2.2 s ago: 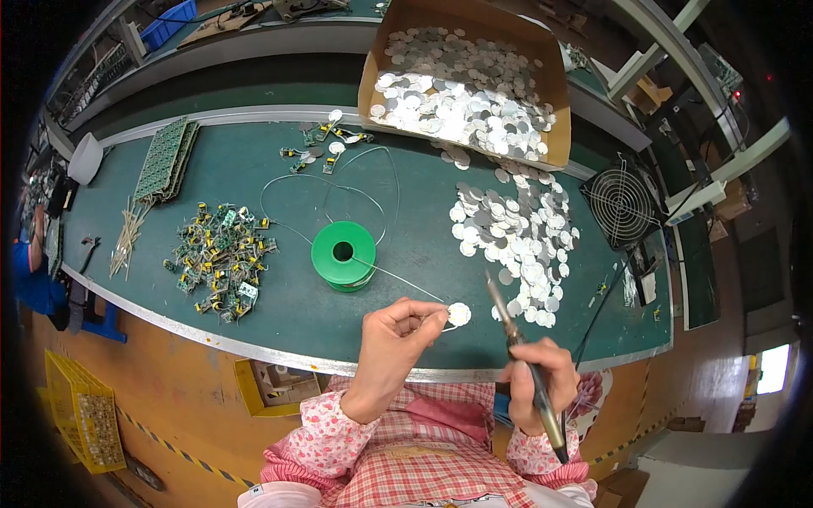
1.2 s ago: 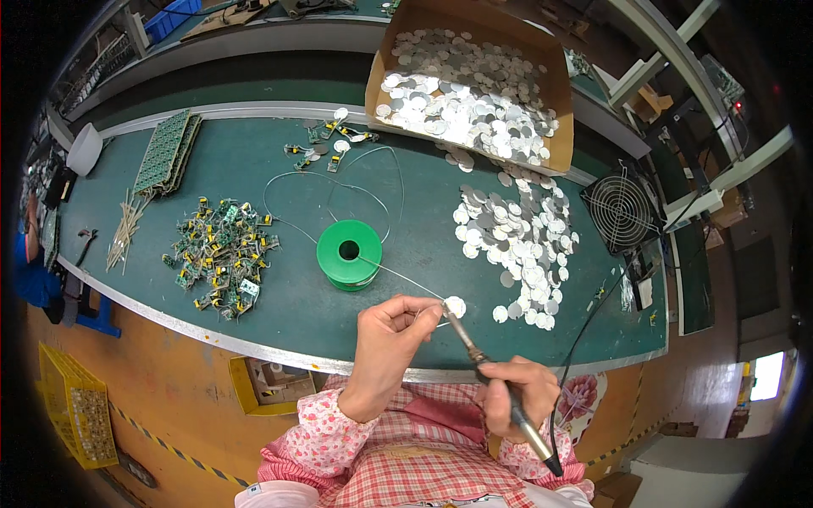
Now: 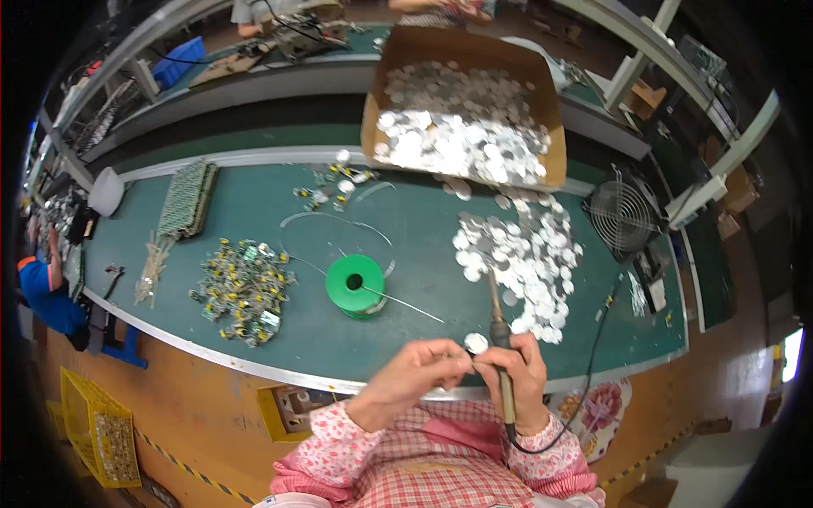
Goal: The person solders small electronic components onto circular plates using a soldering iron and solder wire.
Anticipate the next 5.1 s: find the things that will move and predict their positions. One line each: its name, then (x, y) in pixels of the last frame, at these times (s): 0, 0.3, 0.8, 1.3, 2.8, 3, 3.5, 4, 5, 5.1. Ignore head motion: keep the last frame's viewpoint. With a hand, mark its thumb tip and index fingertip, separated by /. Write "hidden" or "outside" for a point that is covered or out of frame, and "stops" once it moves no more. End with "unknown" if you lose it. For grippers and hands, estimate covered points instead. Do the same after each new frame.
soldering iron: (502, 349) (512, 344) (507, 349) (502, 343) (524, 378) (534, 377) (493, 328) (513, 309) (548, 341) (549, 340)
green solder wire spool: (356, 284) (356, 284) (356, 284) (356, 284) (356, 284) (356, 284) (356, 284) (371, 279) (366, 268) (366, 268)
white circular plate: (475, 343) (477, 346) (472, 350) (469, 345) (449, 322) (448, 338) (317, 183) stops
small green circuit board: hidden (447, 360) (441, 360) (438, 356) (417, 340) (409, 356) hidden hidden hidden hidden
left hand: (464, 359)/(467, 365) (467, 366)/(468, 366) (459, 363)/(458, 358) (455, 358)/(455, 350) (440, 335)/(442, 334) (431, 345)/(428, 339) (332, 228)/(313, 188) (393, 287)/(369, 244) (318, 334)/(294, 315) (339, 338)/(318, 317)
right hand: (472, 360)/(480, 350) (483, 350)/(499, 337) (480, 351)/(495, 340) (477, 348)/(489, 335) (529, 383)/(522, 362) (539, 374)/(529, 357) (464, 332)/(466, 313) (491, 320)/(495, 318) (535, 337)/(536, 332) (536, 334)/(537, 328)

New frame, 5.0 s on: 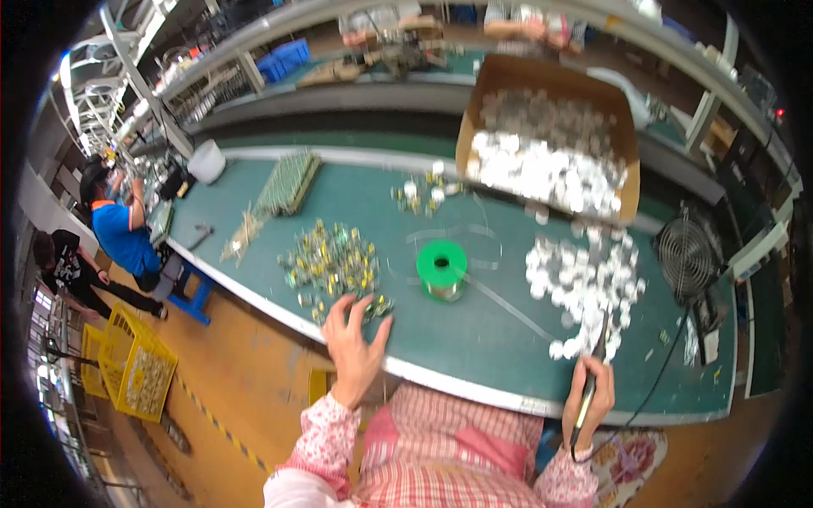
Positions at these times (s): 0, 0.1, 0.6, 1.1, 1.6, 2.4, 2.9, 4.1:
soldering iron: (593, 371) (595, 370) (595, 375) (574, 383) (575, 388) (578, 399) (594, 374) (585, 380)
white circular plate: (556, 349) (556, 349) (556, 349) (556, 349) (556, 349) (556, 349) (556, 349) (554, 379)
small green circuit board: hidden hidden hidden (513, 347) (540, 373) (538, 397) (524, 365) (520, 380)
left hand: (386, 322)/(369, 299) (404, 329)/(391, 306) (455, 362)/(466, 345) (510, 351)/(518, 339) (531, 366)/(539, 360) (540, 399)/(542, 390) (527, 371)/(530, 362) (539, 379)/(536, 375)
right hand: (582, 364)/(584, 359) (584, 361)/(586, 356) (582, 369)/(584, 360) (549, 381)/(563, 371) (536, 385)/(563, 380) (546, 399)/(567, 392) (562, 372)/(577, 366) (554, 381)/(569, 371)

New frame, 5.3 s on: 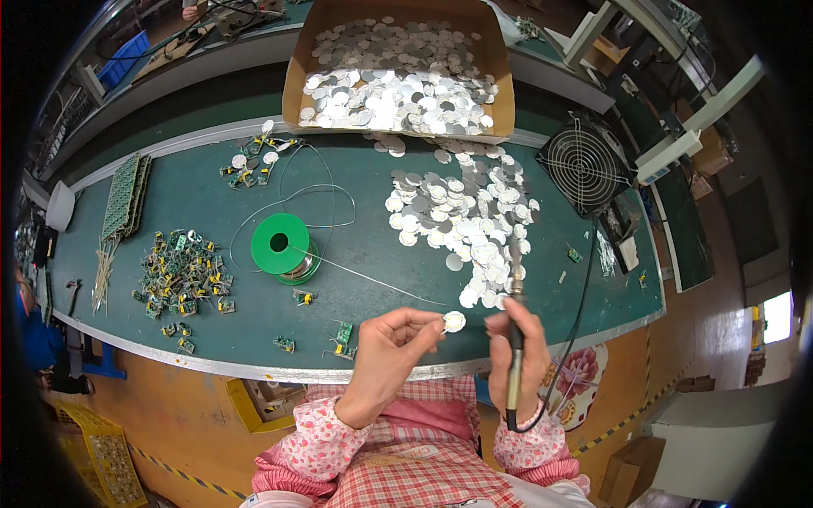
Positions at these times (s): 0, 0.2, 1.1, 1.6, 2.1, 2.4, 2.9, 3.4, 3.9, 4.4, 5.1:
soldering iron: (516, 324) (521, 366) (512, 372) (512, 323) (508, 328) (506, 328) (525, 319) (515, 378) (506, 379) (531, 363) (538, 335)
white circular plate: (453, 321) (454, 313) (454, 312) (473, 328) (472, 337) (470, 337) (454, 316) (443, 293) (445, 296) (456, 315) (496, 345)
small green circuit board: hidden hidden hidden (438, 343) (431, 343) (430, 344) (415, 327) (409, 312) (411, 314) (420, 329) (460, 356)
left hand: (440, 324)/(442, 318) (438, 316)/(441, 311) (438, 313)/(441, 309) (462, 342)/(462, 343) (458, 348)/(451, 343) (451, 351)/(448, 343) (442, 333)/(442, 323) (435, 310)/(436, 304) (436, 312)/(438, 307) (443, 331)/(444, 320) (469, 357)/(471, 338)
right hand: (488, 332)/(500, 306) (517, 374)/(523, 350) (505, 378)/(510, 358) (484, 329)/(496, 311) (482, 333)/(492, 319) (481, 334)/(488, 319) (494, 333)/(514, 303) (516, 382)/(511, 371) (501, 380)/(499, 367) (535, 360)/(530, 342) (503, 342)/(526, 322)

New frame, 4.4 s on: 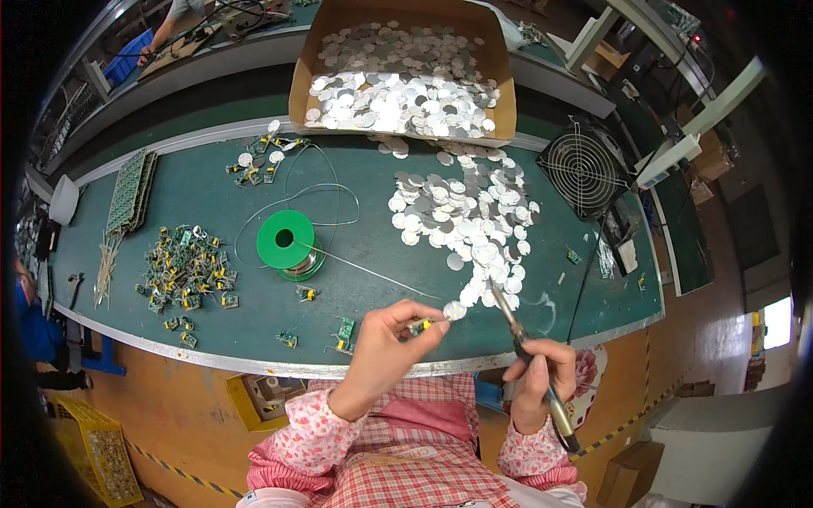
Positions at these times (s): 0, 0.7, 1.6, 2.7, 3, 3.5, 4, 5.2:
soldering iron: (528, 358) (535, 332) (529, 317) (493, 302) hidden hidden hidden (493, 296)
white circular plate: (455, 310) (496, 343) hidden hidden hidden hidden hidden hidden
small green circuit board: (419, 326) (459, 353) (306, 199) stops
small green circuit board: (346, 329) (346, 329) (356, 322) hidden hidden hidden hidden (269, 311)
left hand: (442, 327)/(443, 316) (467, 353)/(470, 332) (360, 331)/(356, 309) (307, 322)/(300, 290) (328, 293)/(313, 281) (267, 281)/(252, 269) (272, 284)/(258, 274) (316, 461)/(323, 456)
right hand: (532, 355)/(527, 338) (501, 338)/(524, 318) (517, 316)/(516, 305) (477, 298)/(474, 283) (482, 284)/(483, 266) (468, 277)/(477, 260) (485, 283)/(491, 262) (477, 310)/(470, 300)

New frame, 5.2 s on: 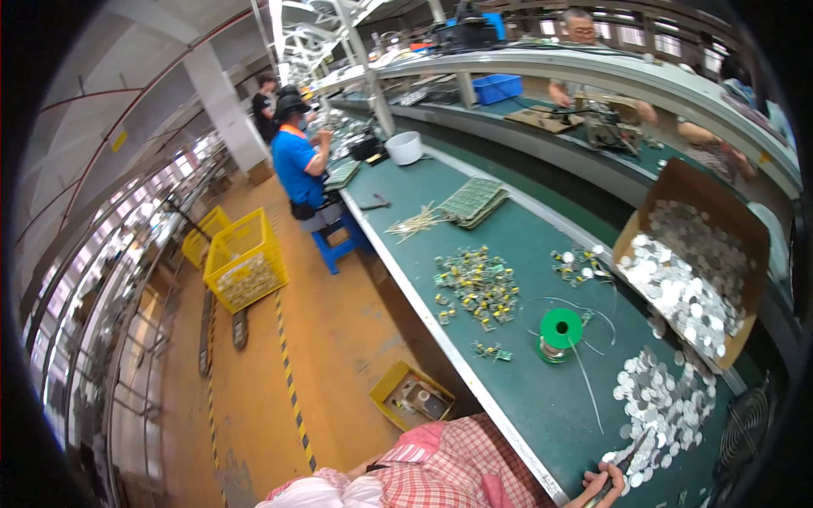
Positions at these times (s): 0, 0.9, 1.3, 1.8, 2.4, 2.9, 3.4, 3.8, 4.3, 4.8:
soldering iron: (619, 472) (618, 466) (607, 486) (611, 487) (598, 484) (589, 492) (591, 501) (620, 477) (616, 488) (604, 492)
white circular plate: hidden hidden hidden hidden hidden (613, 454) (613, 454) (610, 453) (592, 471) (581, 475)
small green circuit board: (503, 356) (503, 356) (503, 356) (519, 380) (540, 415) (562, 475) (558, 482) (549, 466) (551, 454) (557, 462)
left hand: (382, 452)/(389, 456) (413, 439)/(416, 444) (392, 436)/(396, 443) (505, 362)/(512, 349) (539, 411)/(551, 410) (561, 467)/(570, 472) (556, 481)/(567, 479) (552, 475)/(558, 472) (565, 463)/(567, 460) (568, 474)/(571, 468)
right hand: (603, 471)/(605, 463) (603, 469)/(606, 460) (604, 474)/(606, 465) (615, 467)/(618, 461) (601, 465)/(606, 457) (549, 481)/(585, 476) (567, 488)/(588, 487) (605, 470)/(618, 465) (592, 477)/(607, 477) (578, 484)/(593, 480)

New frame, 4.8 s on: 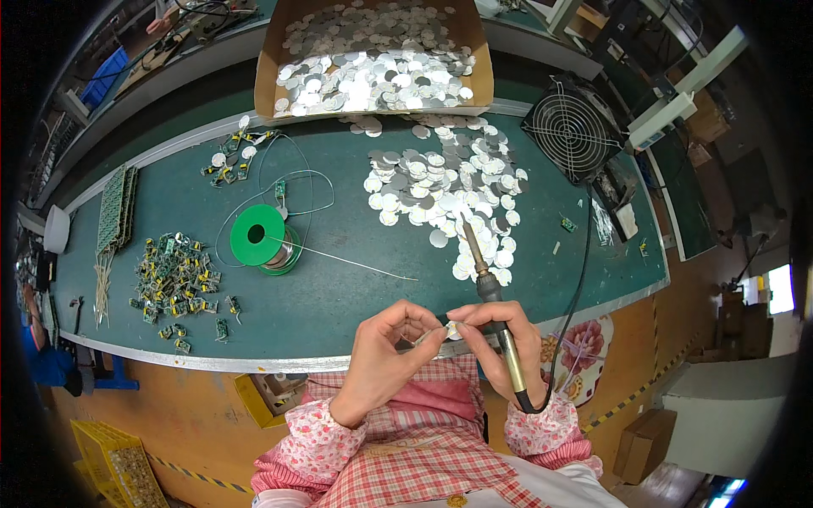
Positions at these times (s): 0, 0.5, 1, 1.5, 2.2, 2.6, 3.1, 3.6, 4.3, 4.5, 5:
soldering iron: (495, 309) (497, 310) (486, 319) (513, 293) (505, 356) (496, 355) (510, 318) (494, 294) (491, 302) (488, 300) (484, 291)
white circular plate: (453, 330) (455, 330) (446, 333) (440, 305) (434, 281) (430, 282) (431, 288) (456, 306) (454, 314) (454, 314) (449, 305)
small green circuit board: (417, 339) hidden hidden hidden hidden hidden hidden (423, 320) (419, 326) (419, 324) (417, 316)
left hand: (440, 331)/(435, 325) (442, 334)/(443, 322) (428, 334)/(431, 328) (426, 310)/(429, 305) (421, 289)/(425, 283) (418, 291)/(424, 283) (421, 295)/(425, 290) (447, 320)/(452, 318) (441, 330)/(435, 322) (440, 330)/(437, 318) (440, 316)/(440, 311)
right hand: (462, 327)/(471, 314) (466, 327)/(474, 317) (457, 328)/(460, 319) (487, 311)/(495, 278) (507, 361)/(499, 343) (494, 358)/(488, 339) (495, 326)/(491, 308) (466, 306)/(476, 287) (466, 314)/(469, 295) (465, 312)/(467, 294) (462, 303)/(460, 282)

